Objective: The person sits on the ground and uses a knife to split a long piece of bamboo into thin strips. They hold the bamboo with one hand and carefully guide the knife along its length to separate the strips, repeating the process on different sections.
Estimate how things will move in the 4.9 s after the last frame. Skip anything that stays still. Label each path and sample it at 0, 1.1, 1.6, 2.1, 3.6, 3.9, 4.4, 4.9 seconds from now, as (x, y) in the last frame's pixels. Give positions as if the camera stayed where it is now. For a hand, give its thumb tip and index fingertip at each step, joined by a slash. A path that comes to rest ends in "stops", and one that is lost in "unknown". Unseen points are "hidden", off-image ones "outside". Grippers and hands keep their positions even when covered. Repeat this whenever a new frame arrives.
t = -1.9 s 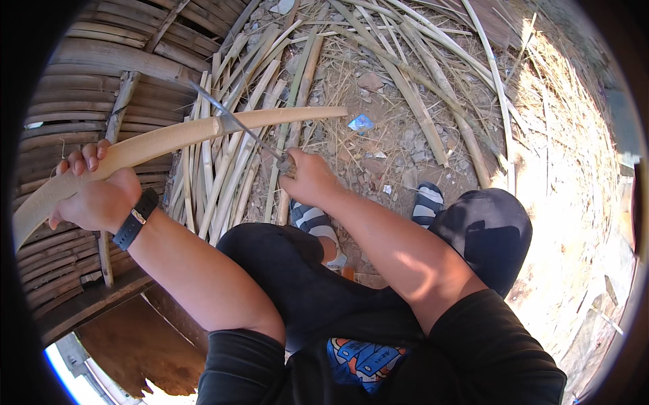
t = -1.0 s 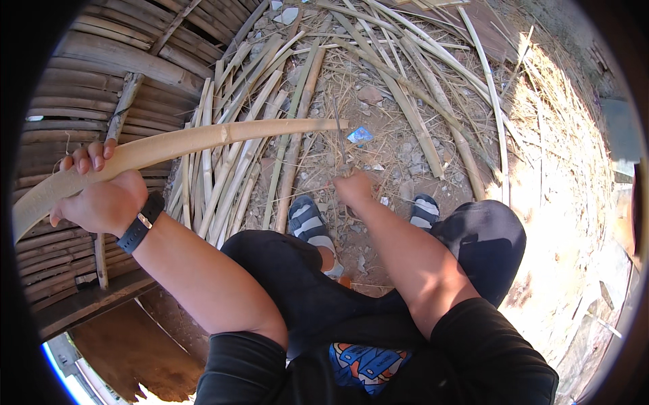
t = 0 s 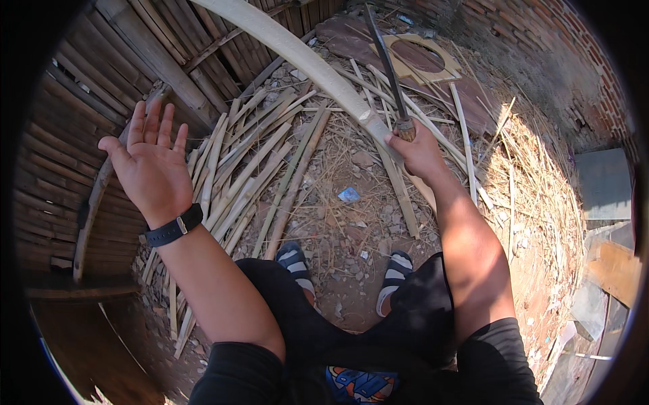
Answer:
long machete knife: (389, 73) (411, 176) (397, 167) stops
smooth pale bamboo slat: (330, 83) (377, 132) stops
narrow white bamboo strip: hidden hidden hidden (229, 237) (250, 230) stops
left hand: (100, 143)/(144, 103) (103, 108)/(123, 89) (218, 291)/(210, 291) (224, 272)/(210, 268) (239, 288)/(232, 279) (229, 283)/(217, 274) (222, 279)/(211, 272) (213, 272)/(201, 267)
right hand: (391, 137)/(399, 124) (427, 202)/(432, 196) (414, 194)/(418, 190) (423, 195)/(426, 190) stops

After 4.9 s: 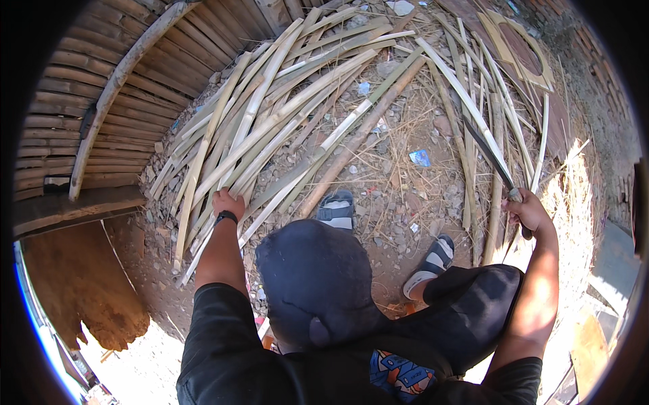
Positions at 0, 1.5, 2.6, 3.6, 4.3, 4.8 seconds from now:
long machete knife: (497, 165) (499, 135) (552, 125) (532, 114) (493, 111) (524, 88)
wide bamboo slat with knots: (276, 119) (269, 104) (395, 115) (369, 82) (360, 46) (358, 36)
narrow yellowish bamboo strip: (202, 155) (154, 173) (106, 169) (563, 281) stops
left hand: (239, 198)/(226, 189) (217, 141)/(216, 131) (407, 115)/(397, 113) (493, 167)/(496, 160) (517, 180)/(519, 179) unknown
right hand: (506, 204)/(508, 201) (507, 193)/(509, 185) (543, 203)/(539, 191) (524, 194)/(527, 168) (493, 197)/(498, 170) (508, 186)/(511, 159)

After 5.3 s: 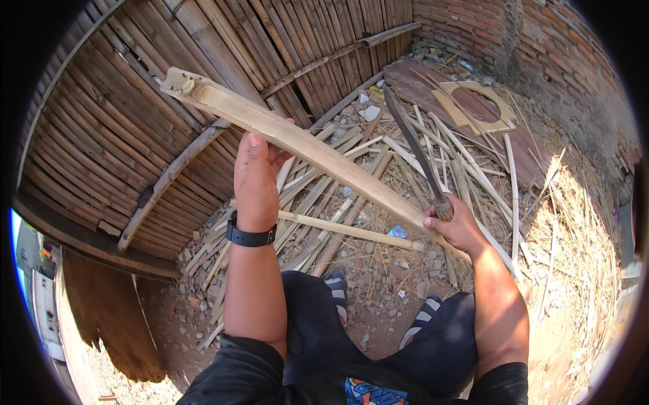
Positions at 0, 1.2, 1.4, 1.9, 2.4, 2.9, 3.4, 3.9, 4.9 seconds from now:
long machete knife: (418, 152) (473, 119) (496, 116) (498, 144) (420, 182) (400, 227) (387, 239) (389, 246) (441, 161)
wide bamboo slat with knots: (319, 154) (413, 113) (446, 108) (436, 135) (311, 150) (294, 173) (298, 179) (295, 186) (295, 175)
left hand: (248, 133)/(276, 116) (377, 227)/(370, 205) (407, 282)/(406, 268) (356, 194)/(359, 191) (282, 138)/(301, 104) (219, 147)/(269, 145) (203, 147)/(246, 152) (194, 145)/(234, 151) (100, 228)/(133, 216)
right hand: (426, 222)/(431, 205) (439, 175)/(449, 169) (448, 141)/(458, 142) (471, 127)/(473, 123) (392, 175)/(390, 174) (378, 246)/(384, 248) (377, 265)/(385, 261) (380, 272)/(390, 270) (450, 208)/(455, 197)

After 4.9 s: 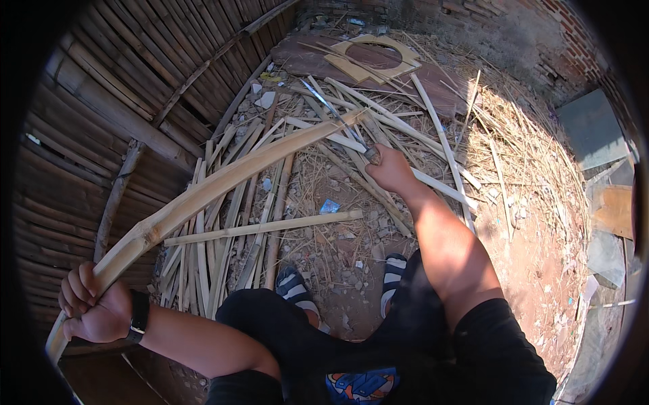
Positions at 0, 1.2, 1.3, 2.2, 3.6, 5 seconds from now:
long machete knife: (343, 124) (316, 119) (347, 110) (365, 116) (292, 158) (283, 145)
wide bamboo slat with knots: (193, 200) (196, 185) (196, 188) (193, 206) (167, 213) (172, 211)
left hand: (60, 334)/(74, 312) (63, 338)/(74, 316) (62, 338)/(74, 317) (60, 339)/(75, 314) (74, 309)/(96, 251) (61, 322)/(77, 284)
right hand: (368, 168)/(370, 154) (365, 159)/(364, 140) (381, 153)/(383, 134) (391, 159)/(393, 145) (311, 201)/(315, 196) (324, 192)/(328, 174)

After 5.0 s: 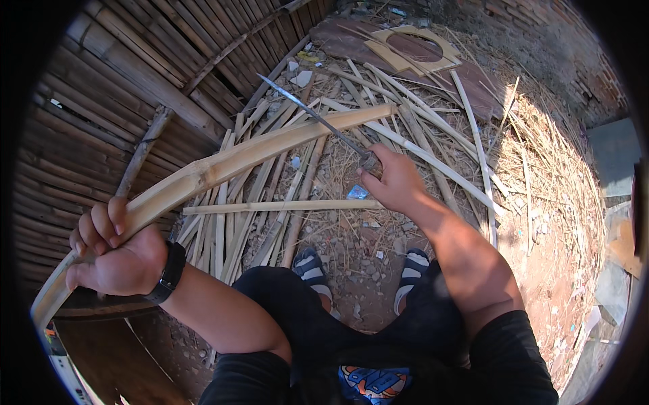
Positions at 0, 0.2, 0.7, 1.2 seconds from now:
long machete knife: (322, 122) (309, 128) (297, 153) (296, 153)
wide bamboo slat with knots: (198, 177) (193, 179) (195, 159) (190, 172)
left hand: (62, 287)/(84, 248) (65, 271)/(94, 223) (148, 164)/(196, 144) (120, 209)/(163, 151)
right hand: (360, 176)/(366, 158) (364, 174)/(369, 158) (341, 202)/(344, 182) (334, 207)/(338, 189)

